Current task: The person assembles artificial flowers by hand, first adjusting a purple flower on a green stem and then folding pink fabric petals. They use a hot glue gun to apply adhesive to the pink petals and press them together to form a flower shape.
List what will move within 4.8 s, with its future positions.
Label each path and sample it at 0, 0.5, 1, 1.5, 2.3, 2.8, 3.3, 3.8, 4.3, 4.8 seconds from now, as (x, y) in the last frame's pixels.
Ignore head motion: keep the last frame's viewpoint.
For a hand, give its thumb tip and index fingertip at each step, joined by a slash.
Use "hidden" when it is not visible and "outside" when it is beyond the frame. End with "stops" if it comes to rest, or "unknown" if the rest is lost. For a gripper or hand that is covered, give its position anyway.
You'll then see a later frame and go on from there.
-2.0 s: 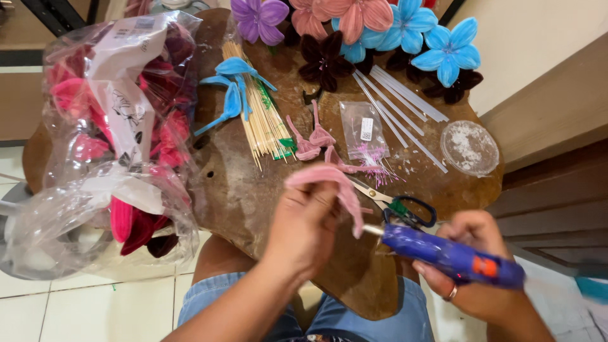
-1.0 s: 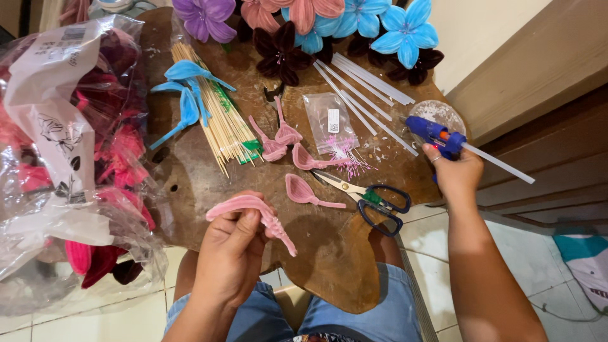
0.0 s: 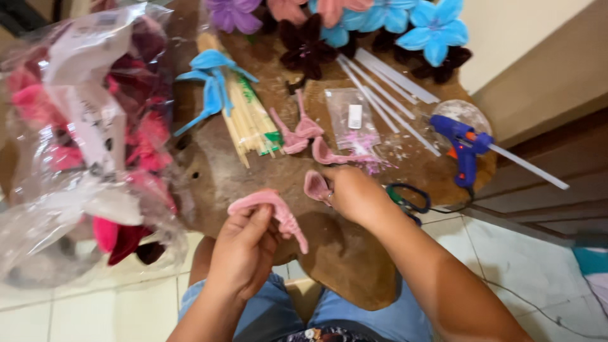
pink fabric petal: (266, 200) (284, 195) (312, 198) (313, 196) (315, 199) (316, 199) (317, 199) (310, 201) stops
pink fabric petal: (317, 186) (341, 182) (355, 195) (357, 199) (359, 202) (360, 204) (359, 203) (351, 203) (346, 205) (338, 203)
left hand: (270, 207)/(280, 212) (290, 204)/(296, 194) (315, 208)/(318, 208) (318, 208)/(318, 207) (316, 213)/(316, 219) (317, 215)/(315, 221) (322, 212)/(321, 217) (328, 212)/(322, 198) (323, 218)/(330, 195) (321, 209)/(325, 198)
right hand: (329, 197)/(313, 171) (339, 189)/(335, 183) (344, 202)/(351, 192) (345, 201)/(352, 196) (350, 205)/(359, 202) (352, 206)/(359, 199) (350, 205)/(359, 201) (345, 206)/(356, 201) (332, 207)/(351, 209) (337, 206)/(344, 202)

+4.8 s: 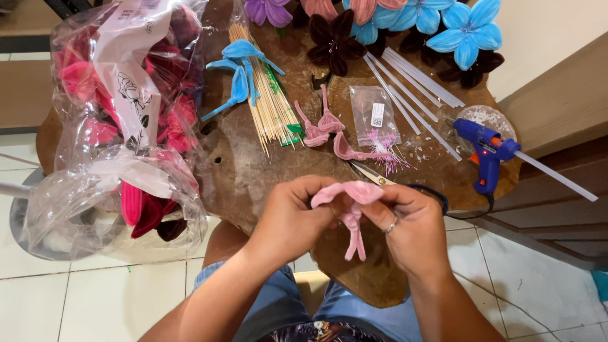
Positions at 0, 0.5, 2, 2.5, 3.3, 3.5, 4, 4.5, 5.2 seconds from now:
pink fabric petal: (330, 194) (328, 195) (331, 191) (328, 193) (328, 193) (321, 188) (337, 207) (334, 200) (354, 241)
pink fabric petal: (364, 192) (369, 193) (369, 180) (364, 183) (365, 179) (357, 176) (381, 205) (376, 195) (395, 243)
left hand: (342, 200)/(347, 190) (337, 201)/(346, 187) (352, 196)/(354, 190) (349, 197)/(350, 195) (349, 194)/(349, 188) (344, 191)/(343, 186) (348, 208)/(359, 195) (336, 208)/(353, 193) (358, 236)/(370, 218)
right hand: (358, 200)/(365, 196) (350, 207)/(343, 203) (354, 215)/(363, 199) (352, 216)/(357, 206) (352, 214)/(359, 200) (364, 223)/(376, 189) (354, 217)/(353, 214) (348, 218)/(349, 214) (377, 238)/(386, 231)

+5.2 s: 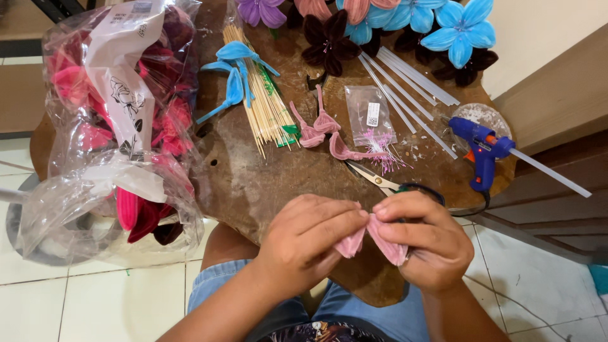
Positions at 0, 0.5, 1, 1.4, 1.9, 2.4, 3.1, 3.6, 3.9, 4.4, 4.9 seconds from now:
pink fabric petal: (350, 241) (350, 203) (343, 193) (338, 196) (344, 205) (337, 184) (331, 204) (338, 206) (339, 207) (322, 205) (320, 203)
pink fabric petal: (389, 243) (397, 206) (387, 195) (379, 201) (378, 205) (376, 183) (366, 201) (376, 208) (375, 218) (347, 200) (338, 193)
left hand: (353, 236)/(365, 218) (359, 224)/(371, 221) (351, 212)/(357, 205) (347, 210)/(343, 223) (348, 213)/(350, 220) (352, 206)/(354, 204) (341, 216)/(338, 203) (348, 221)/(348, 207) (345, 220)/(349, 210) (332, 220)/(325, 205) (303, 205)/(293, 179)
right hand: (372, 238)/(381, 231) (382, 204)/(394, 198) (365, 212)/(360, 189) (356, 214)/(355, 202) (359, 217)/(356, 199) (362, 205)/(360, 195) (352, 208)/(361, 181) (354, 210)/(359, 184) (356, 211)/(360, 199) (348, 206)/(354, 177) (353, 202)/(355, 186)

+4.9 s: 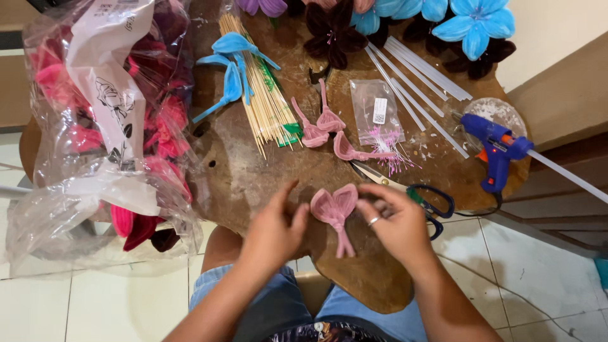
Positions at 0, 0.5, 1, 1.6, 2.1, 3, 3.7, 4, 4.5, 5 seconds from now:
pink fabric petal: (330, 120) (330, 120) (339, 119) (389, 121) (391, 277) outside outside outside outside outside
left hand: (307, 210)/(296, 182) (310, 153)/(314, 144) (339, 127)/(340, 119) (364, 139)/(370, 139) (343, 304)/(341, 289) outside outside outside outside outside
right hand: (359, 206)/(362, 190) (396, 176)/(394, 167) (421, 183)/(415, 176) (435, 200)/(423, 178) (389, 270)/(387, 254) outside outside outside (389, 330)/(393, 319) (382, 328)/(380, 313)

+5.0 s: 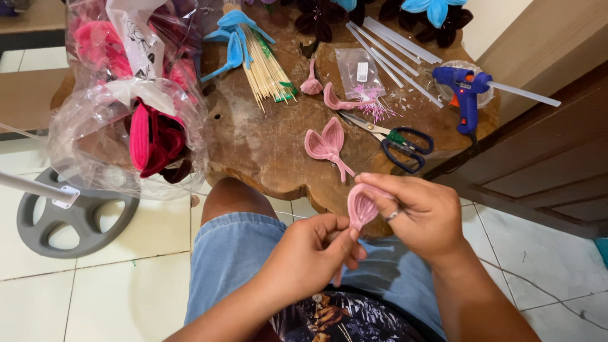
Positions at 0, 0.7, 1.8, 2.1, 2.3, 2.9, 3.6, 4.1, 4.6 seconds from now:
pink fabric petal: (365, 202) (343, 189) (311, 157) (321, 185) (335, 205) (347, 217) (350, 204) (362, 214) (349, 207)
pink fabric petal: (333, 97) (333, 97) (360, 135) (364, 186) (376, 204) (393, 218) (393, 203) (382, 185) (379, 190)
left hand: (358, 231)/(363, 243) (344, 209)/(347, 215) (347, 159)/(333, 147) (354, 187)/(342, 178) (368, 215)/(359, 195) (376, 236)/(361, 229) (364, 231)/(364, 217) (368, 231)/(364, 216) (371, 216)/(364, 213)
right hand: (367, 191)/(364, 177) (346, 184)/(341, 169) (377, 126)/(379, 120) (387, 235)/(375, 136) (384, 238)/(363, 178) (410, 259)/(396, 198) (401, 249)/(394, 189) (381, 187)/(382, 167) (404, 219)/(375, 165)

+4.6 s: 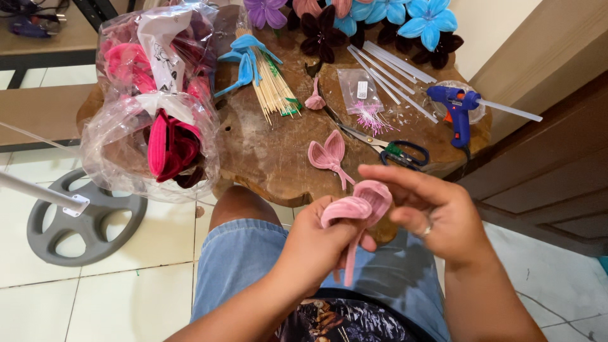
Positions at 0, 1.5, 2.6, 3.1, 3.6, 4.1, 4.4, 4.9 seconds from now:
pink fabric petal: (346, 210) (309, 188) (316, 187) (312, 190) (327, 187) (325, 183) (328, 186) (333, 189)
pink fabric petal: (374, 198) (378, 186) (347, 174) (345, 181) (372, 194) (370, 196) (365, 201) (372, 203)
left hand: (366, 218)/(360, 216) (315, 191)/(317, 187) (350, 184)/(341, 172) (341, 192)/(334, 183) (339, 198)/(338, 172) (332, 187)/(327, 176) (336, 189)/(329, 178) (335, 190)/(335, 182)
right hand: (393, 217)/(368, 172) (369, 191)/(375, 168) (339, 207)/(348, 203) (344, 214)/(344, 206) (364, 194)/(361, 185) (357, 197)/(356, 186) (346, 209)/(347, 195) (344, 212)/(347, 203)

